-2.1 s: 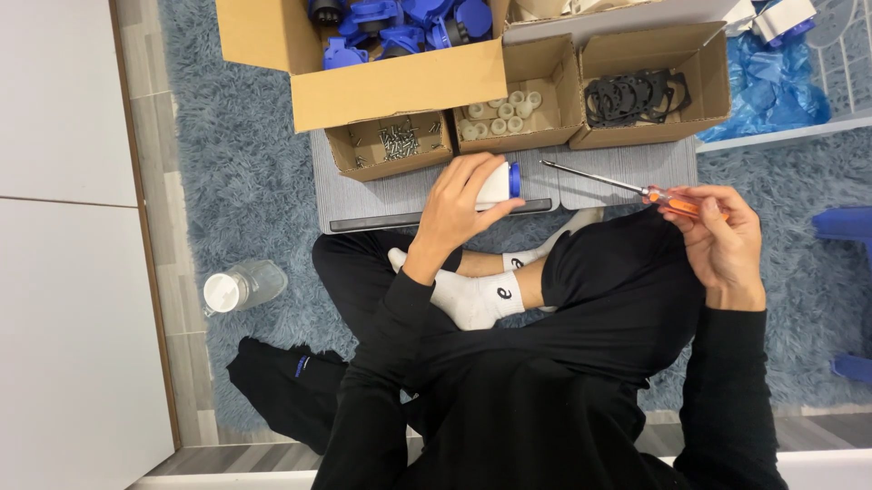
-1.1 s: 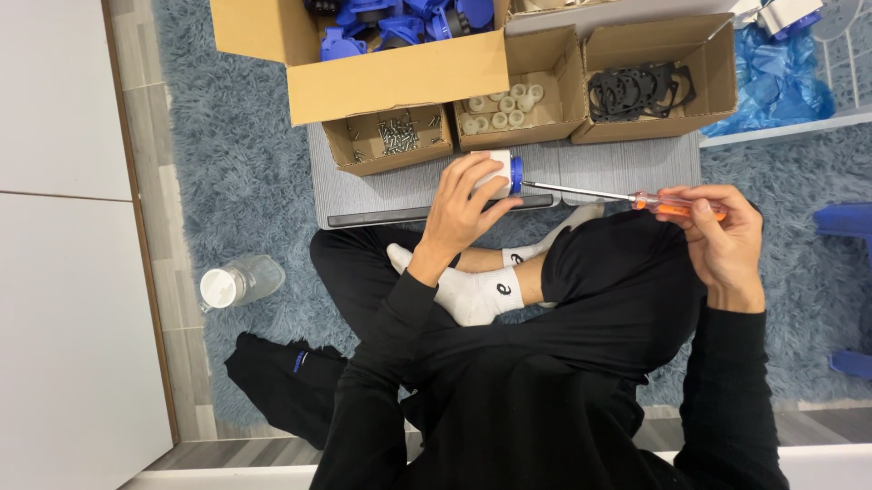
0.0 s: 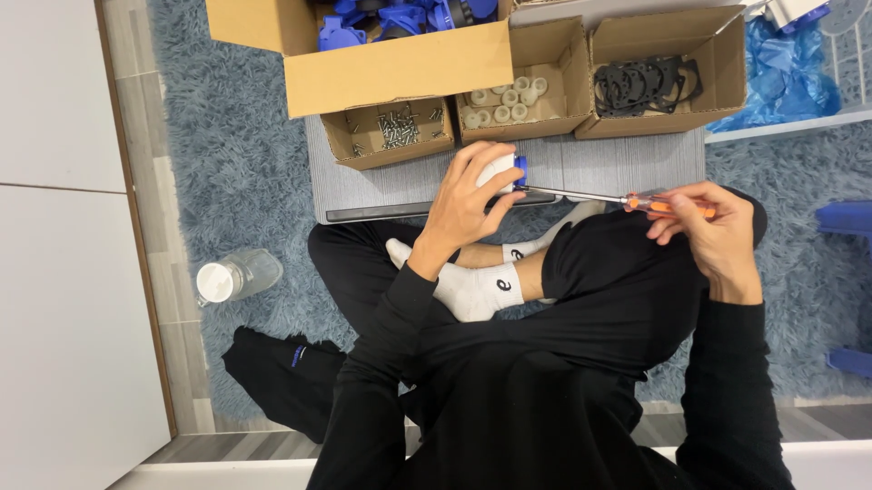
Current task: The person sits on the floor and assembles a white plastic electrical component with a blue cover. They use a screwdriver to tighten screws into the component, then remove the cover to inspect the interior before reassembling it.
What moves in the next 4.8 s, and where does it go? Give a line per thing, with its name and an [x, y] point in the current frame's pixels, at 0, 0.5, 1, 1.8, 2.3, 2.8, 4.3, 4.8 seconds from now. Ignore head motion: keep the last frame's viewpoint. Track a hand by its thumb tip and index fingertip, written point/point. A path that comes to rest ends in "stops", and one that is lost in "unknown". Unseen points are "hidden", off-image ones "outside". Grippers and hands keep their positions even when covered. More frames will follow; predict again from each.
right hand: [671, 195]/[664, 200] [666, 201]/[664, 193] [658, 214]/[664, 192] [655, 215]/[666, 184] [658, 206]/[664, 190] [663, 186]/[658, 189] [665, 191]/[662, 189] [666, 179]/[646, 196]

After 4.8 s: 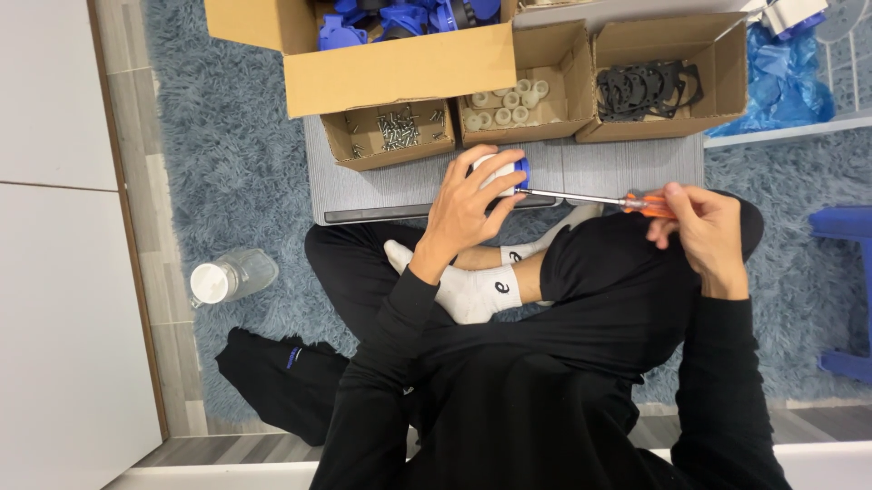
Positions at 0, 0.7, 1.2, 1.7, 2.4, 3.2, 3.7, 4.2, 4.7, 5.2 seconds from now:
orange-handled screwdriver: [620, 201] [619, 200] [622, 196] [622, 198] [622, 197] [630, 196] [646, 196] [660, 189] [665, 181] [656, 187]
small metal screw: hidden hidden hidden hidden [518, 190] [521, 189] [526, 185] [414, 118] hidden hidden
left hand: [523, 191]/[522, 178] [521, 191]/[524, 178] [521, 191]/[524, 178] [522, 190]/[524, 177] [513, 189]/[521, 180] [516, 186]/[519, 177] [521, 181]/[523, 180] [414, 124]/[408, 125] [495, 175]/[481, 168] [529, 191]/[510, 150]
right hand: [667, 183]/[647, 200] [672, 181]/[649, 200] [660, 208]/[670, 189] [666, 200]/[672, 191] [669, 191]/[670, 189] [679, 202]/[684, 196] [703, 203]/[708, 196] [722, 202]/[725, 193] [732, 201]/[726, 189] [726, 202]/[718, 193]

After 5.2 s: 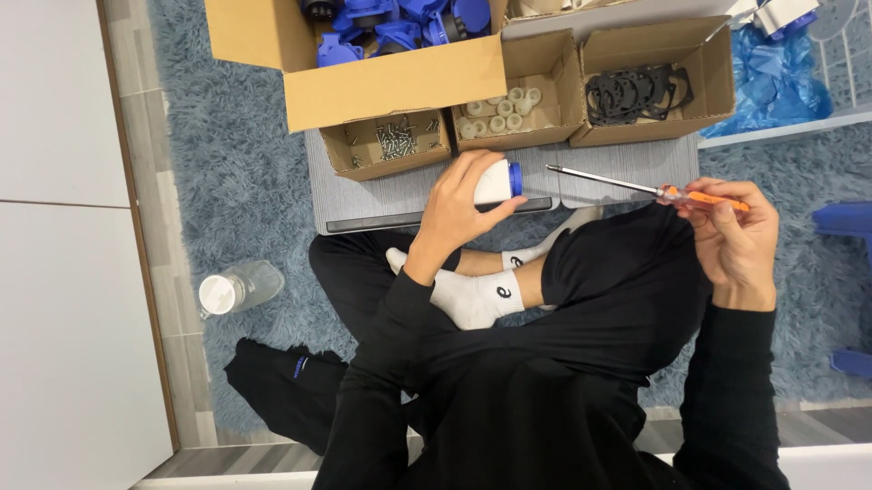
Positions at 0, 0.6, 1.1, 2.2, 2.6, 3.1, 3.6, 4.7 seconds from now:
orange-handled screwdriver: [650, 189] [641, 213] [634, 221] [625, 223] stops
white plastic housing: [490, 182] [491, 199] [494, 204] stops
blue socket cover with black core: [515, 180] [514, 193] [516, 200] stops
left hand: [523, 197]/[503, 158] [519, 216]/[508, 196] [517, 218]/[509, 214] [515, 219]/[519, 211] stops
right hand: [718, 203]/[711, 194] [711, 211]/[701, 207] [708, 218]/[701, 215] [696, 209]/[685, 212] [696, 207]/[684, 211] [689, 208]/[668, 216] [666, 237]/[676, 223] [657, 239]/[673, 216]

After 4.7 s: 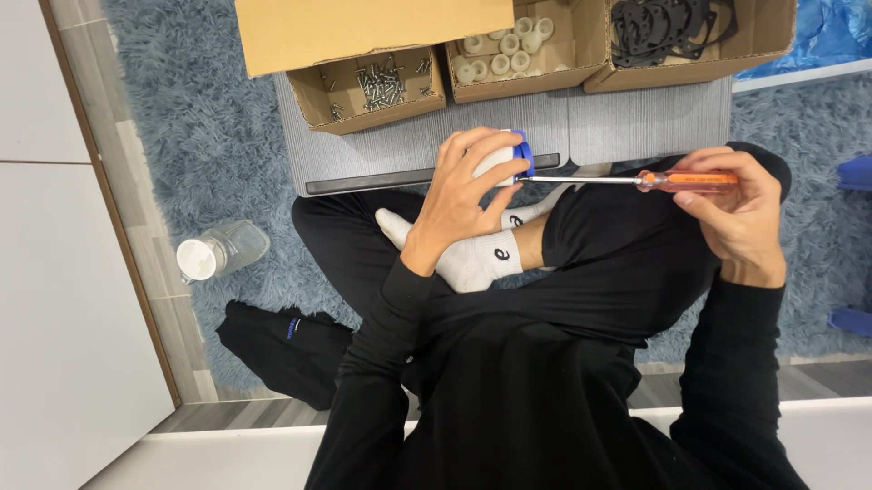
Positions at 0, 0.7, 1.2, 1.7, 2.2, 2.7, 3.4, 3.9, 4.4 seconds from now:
right hand: [675, 199]/[697, 172] [681, 191]/[698, 173] [679, 173]/[676, 167] [688, 167]/[670, 166] [678, 187]/[694, 172] [678, 177]/[677, 173] [684, 171]/[680, 169] [691, 160]/[667, 171] [690, 182]/[693, 172]

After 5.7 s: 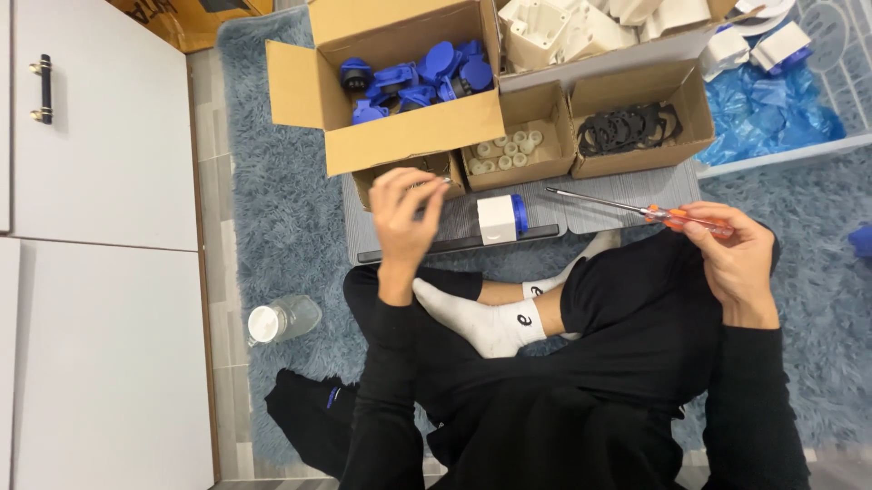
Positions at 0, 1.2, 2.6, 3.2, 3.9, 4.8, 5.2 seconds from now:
orange-handled screwdriver: [642, 211] [587, 201] [586, 201] [586, 201] [586, 201] [602, 216] [579, 253]
white plastic housing: [496, 219] [498, 222] [490, 199] stops
blue socket cover with black core: [520, 214] [519, 220] [528, 266] [503, 287] [463, 288] [477, 279] [472, 257]
black rubber gasket: hidden hidden [545, 269] [526, 295] [636, 122] hidden hidden
left hand: [445, 184]/[440, 184] [523, 229]/[527, 200] [528, 276]/[537, 241] [493, 293]/[511, 263] [455, 304]/[461, 260] [471, 300]/[483, 254] [492, 279]/[465, 240]
right hand: [686, 224]/[689, 216] [616, 209]/[621, 194] [548, 251]/[537, 243] [544, 277]/[539, 279] [689, 122]/[712, 89] [602, 214]/[587, 207] [591, 265]/[579, 244]

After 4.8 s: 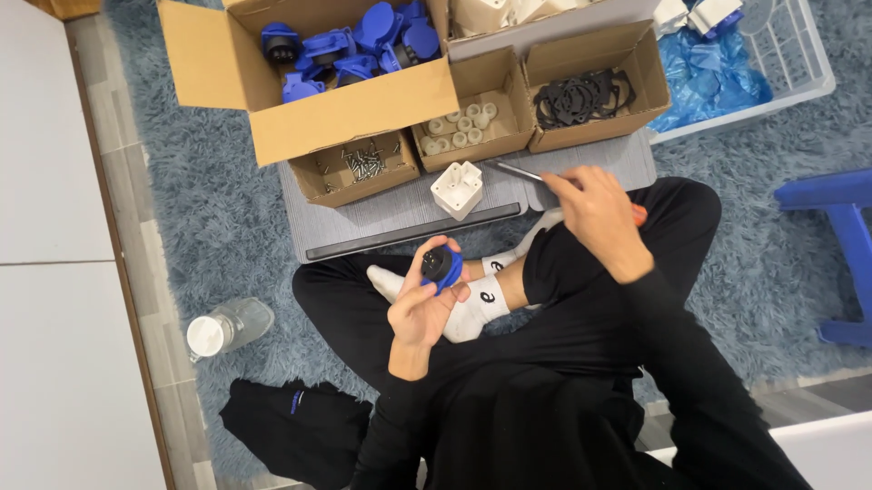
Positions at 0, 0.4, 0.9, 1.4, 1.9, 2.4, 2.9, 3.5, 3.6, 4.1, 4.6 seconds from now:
orange-handled screwdriver: [564, 189] [544, 231] [504, 262] [510, 256] [518, 244] [512, 249] [498, 279] [498, 270] [498, 270] [497, 274] [496, 279]
blue socket cover with black core: [440, 267] [435, 245] [442, 198] [463, 201] [467, 202] [458, 203] stops
left hand: [435, 289]/[444, 239] [456, 266]/[424, 226] [407, 185]/[440, 169] [434, 188]/[466, 180] [437, 189]/[470, 187] [431, 189]/[459, 190] [423, 185]/[452, 191] [424, 190]/[452, 191] [425, 189]/[453, 191] stops
right hand: [562, 187]/[547, 180] [556, 241]/[543, 221] [514, 270]/[502, 245] [516, 257]/[504, 236] [519, 246]/[509, 228] [512, 248]/[502, 231] [504, 264]/[481, 249] [501, 262]/[483, 246] [502, 261]/[483, 244] [498, 261]/[481, 245] [498, 260]/[476, 249]

